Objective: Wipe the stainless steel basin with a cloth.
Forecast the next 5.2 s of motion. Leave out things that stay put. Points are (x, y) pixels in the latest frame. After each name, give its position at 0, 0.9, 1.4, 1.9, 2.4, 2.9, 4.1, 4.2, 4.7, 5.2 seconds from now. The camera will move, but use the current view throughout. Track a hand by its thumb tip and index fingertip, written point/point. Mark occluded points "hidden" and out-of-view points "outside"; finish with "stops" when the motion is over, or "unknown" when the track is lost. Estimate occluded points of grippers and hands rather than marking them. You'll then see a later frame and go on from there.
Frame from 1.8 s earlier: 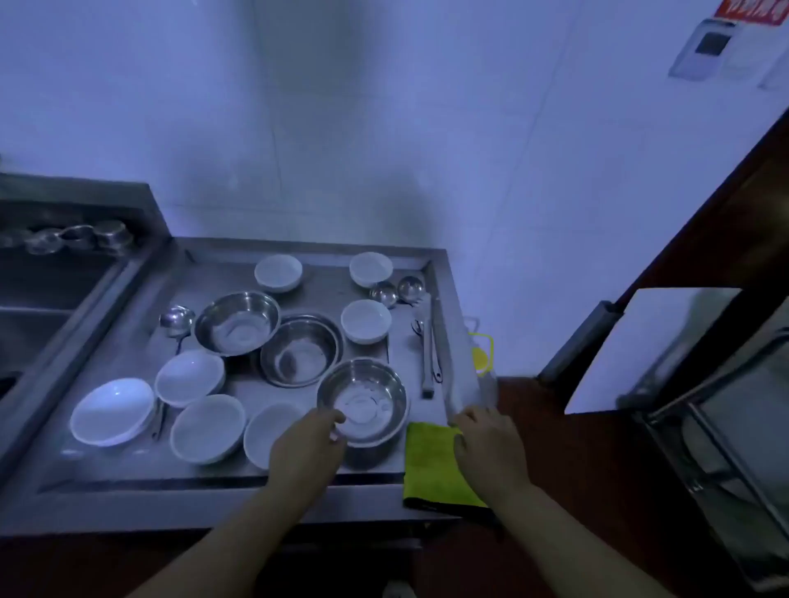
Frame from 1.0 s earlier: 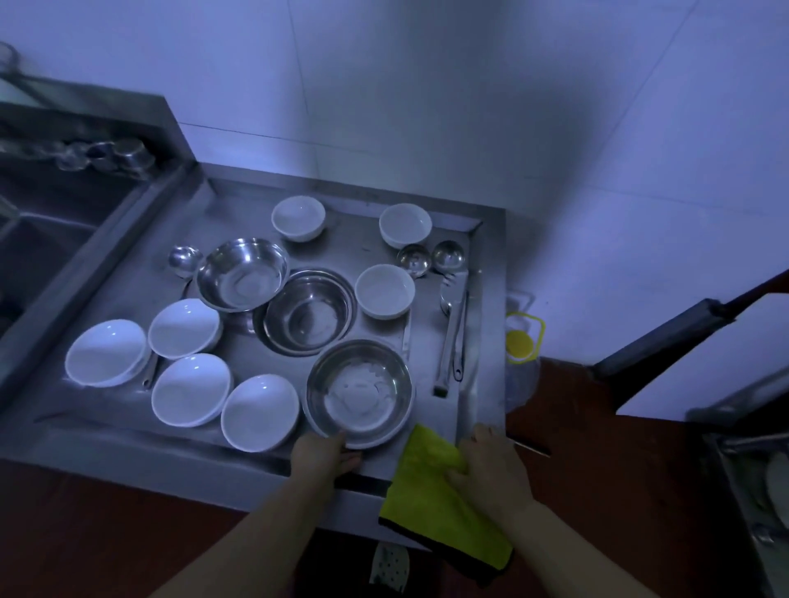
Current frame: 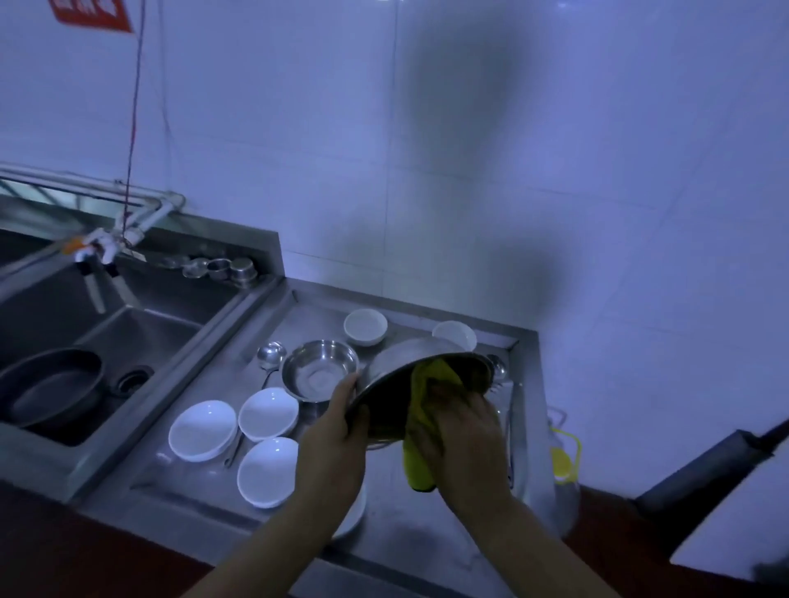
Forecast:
stainless steel basin: (413, 385) (386, 294) (402, 290) (392, 299) (386, 295) (390, 291) (388, 316) (390, 325) (387, 320) (396, 295)
yellow cloth with black trim: (427, 419) (409, 335) (415, 340) (393, 353) (390, 350) (409, 350) (389, 347) (415, 344) (428, 295) (382, 358)
left hand: (361, 407)/(362, 373) (321, 311)/(333, 317) (326, 292)/(337, 295) (321, 325)/(329, 322) (332, 333)/(338, 318) (335, 321)/(338, 303) (320, 294)/(340, 292) (325, 302)/(345, 299) (321, 303)/(351, 278) (327, 301)/(342, 302)
right hand: (419, 417)/(422, 404) (389, 353)/(378, 335) (399, 349)/(387, 349) (383, 365)/(368, 359) (358, 362)/(352, 352) (380, 355)/(373, 353) (375, 401)/(359, 366) (400, 398)/(385, 368) (411, 357)/(404, 308) (362, 392)/(347, 348)

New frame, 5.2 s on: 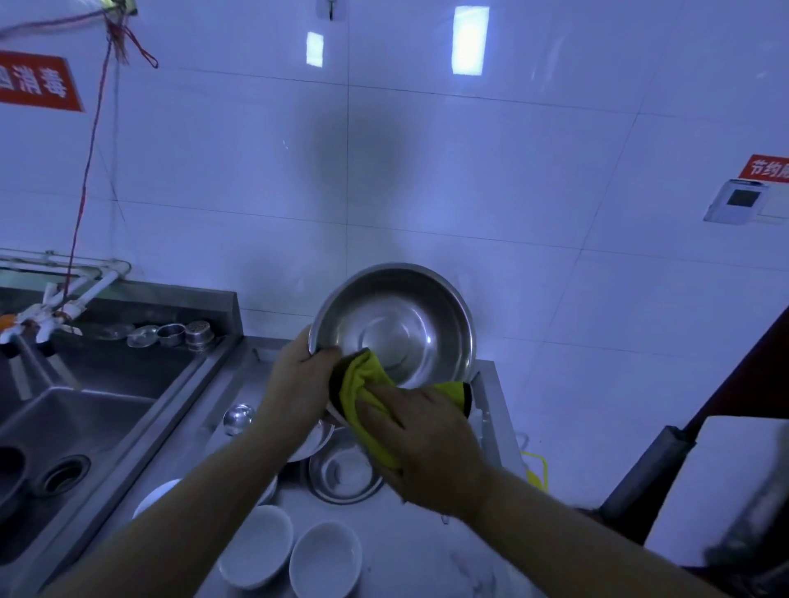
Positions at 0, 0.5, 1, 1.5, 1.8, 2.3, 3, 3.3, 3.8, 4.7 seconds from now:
stainless steel basin: (392, 343) (409, 348) (392, 376) (396, 365) (395, 369) (394, 360) (389, 349) (382, 367) (376, 329) (360, 338)
yellow cloth with black trim: (388, 401) (439, 390) (444, 352) (390, 340) (430, 350) (442, 352) (434, 325) (394, 304) (445, 351) (379, 368)
left hand: (335, 356)/(354, 354) (378, 410)/(375, 363) (359, 360)/(373, 369) (337, 319)/(391, 341) (351, 328)/(362, 349) (337, 326)/(356, 333) (336, 301)/(354, 316) (331, 309)/(381, 326) (321, 304)/(353, 303) (315, 326)/(353, 325)
right hand: (374, 435)/(357, 396) (417, 393)/(417, 389) (416, 377)/(432, 328) (381, 376)/(360, 354) (430, 330)/(419, 302) (439, 349)/(435, 307) (433, 324)/(414, 289) (384, 340)/(357, 325) (452, 344)/(442, 302) (354, 394)/(339, 374)

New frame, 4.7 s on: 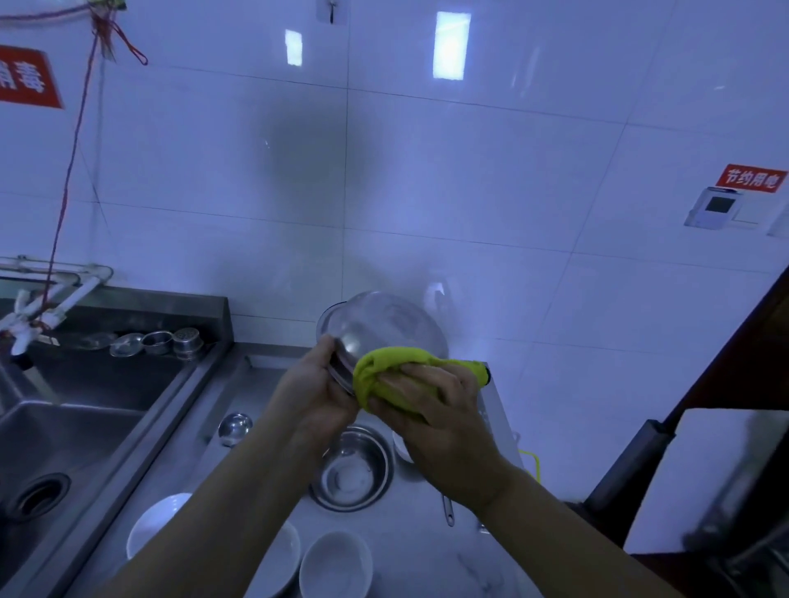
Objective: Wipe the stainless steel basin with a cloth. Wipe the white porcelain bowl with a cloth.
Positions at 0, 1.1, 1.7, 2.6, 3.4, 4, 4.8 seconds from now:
stainless steel basin: (382, 345) (429, 474) (481, 541) (446, 544) stops
yellow cloth with black trim: (407, 375) (521, 443) (588, 523) (502, 514) (403, 513) (243, 445) (150, 425)
white porcelain bowl: (337, 567) (337, 567) (337, 567) (338, 570) (288, 489) (162, 431) (144, 391)
left hand: (336, 334)/(374, 332) (421, 457)/(429, 462) outside (322, 584)/(304, 591) (272, 500)/(262, 476) (146, 462)/(127, 420) (92, 377)/(107, 346)
right hand: (382, 402)/(368, 382) (531, 424)/(514, 398) (589, 496)/(576, 470) (498, 489)/(485, 464) (398, 481)/(390, 456) (248, 443)/(242, 416) (117, 474)/(91, 424)

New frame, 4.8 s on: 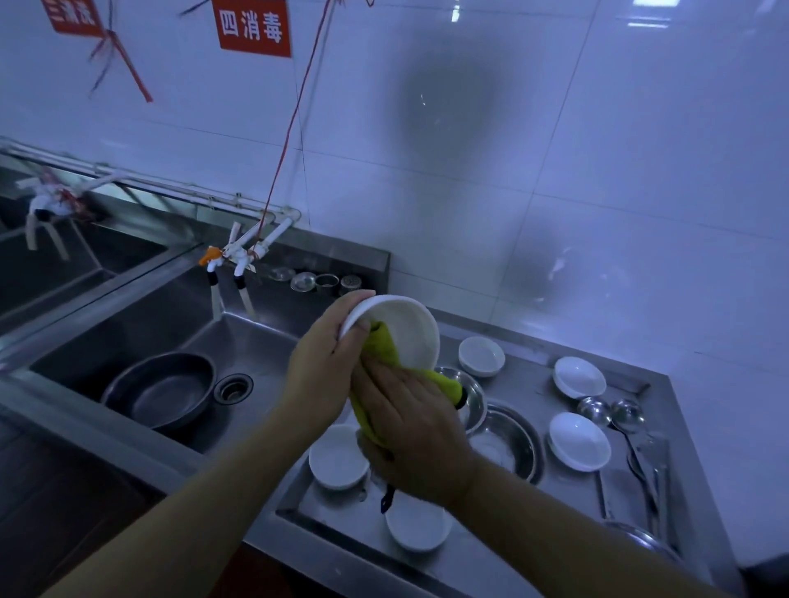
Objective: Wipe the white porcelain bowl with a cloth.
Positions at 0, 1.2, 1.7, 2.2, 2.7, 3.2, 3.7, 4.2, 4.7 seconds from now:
yellow cloth with black trim: (394, 376) (423, 356) (429, 360) (440, 371) (470, 371) (460, 395) (486, 358) (470, 393) (497, 358)
white porcelain bowl: (391, 342) (411, 331) (420, 333) (422, 344) (435, 366) (438, 377) (437, 376) (439, 376) (456, 366)
left hand: (363, 321)/(378, 293) (381, 320)/(407, 285) (392, 322)/(404, 288) (404, 342)/(403, 303) (423, 340)/(433, 309) (416, 352)/(442, 327) (424, 346)/(449, 323) (436, 345)/(456, 320) (435, 396)/(443, 394)
right hand: (364, 414)/(350, 362) (411, 366)/(400, 359) (406, 374)/(396, 359) (417, 383)/(402, 368) (442, 401)/(422, 349) (463, 434)/(426, 419) (455, 386)/(430, 367) (456, 400)/(446, 404) (500, 386)/(488, 340)

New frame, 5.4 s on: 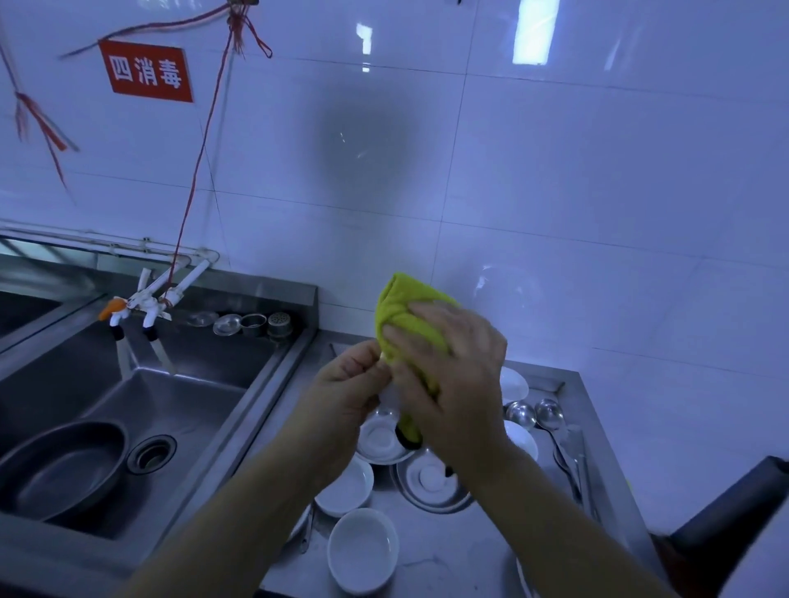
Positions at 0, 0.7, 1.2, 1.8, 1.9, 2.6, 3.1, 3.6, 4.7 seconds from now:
yellow cloth with black trim: (411, 333) (427, 371) (426, 351) (446, 405) (455, 407) (561, 505) (546, 487) (499, 476) (390, 474)
white porcelain bowl: (407, 351) (389, 345) (407, 349) (405, 378) (412, 400) (441, 509) (447, 517) stops
white porcelain bowl: (362, 551) (362, 551) (362, 551) (362, 551) (362, 551) (362, 551) (362, 551) (365, 550) (286, 505)
left hand: (392, 360)/(414, 351) (351, 335)/(368, 331) (387, 344)/(403, 335) (363, 365)/(387, 358) (377, 378)/(398, 373) (450, 530)/(453, 528) (452, 555)/(456, 540) (347, 567)/(332, 571) (264, 538)/(268, 490)
right hand: (398, 348)/(386, 322) (432, 384)/(411, 357) (431, 348)/(416, 317) (458, 370)/(446, 338) (458, 371)/(440, 343) (567, 466)/(554, 443) (549, 459)/(539, 437) (500, 447)/(490, 426) (398, 445)/(389, 419)

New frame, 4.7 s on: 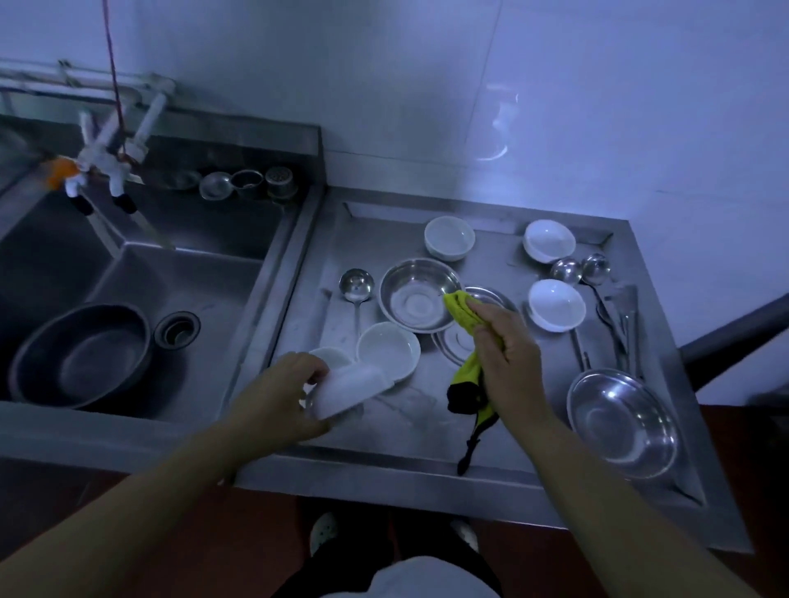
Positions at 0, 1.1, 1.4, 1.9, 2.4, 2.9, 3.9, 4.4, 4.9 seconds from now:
yellow cloth with black trim: (470, 360) (328, 265) (353, 261) (364, 250) (362, 243) (360, 220) (360, 210) (372, 234) (403, 228)
white porcelain bowl: (349, 390) (319, 229) (323, 246) (340, 238) (343, 223) (345, 184) (330, 210) (335, 240) (340, 231)
left hand: (337, 426)/(329, 379) (272, 202)/(276, 197) (297, 204)/(324, 190) (314, 197)/(347, 179) (298, 199)/(336, 168) (295, 170)/(319, 131) (295, 181)/(315, 139) (319, 200)/(338, 167) (321, 263)/(316, 266)
right hand: (477, 329)/(465, 300) (281, 298)/(273, 241) (339, 273)/(329, 270) (353, 259)/(347, 259) (346, 256)/(334, 249) (329, 236)/(316, 218) (321, 246)/(296, 184) (362, 253)/(362, 266) (419, 236)/(381, 190)

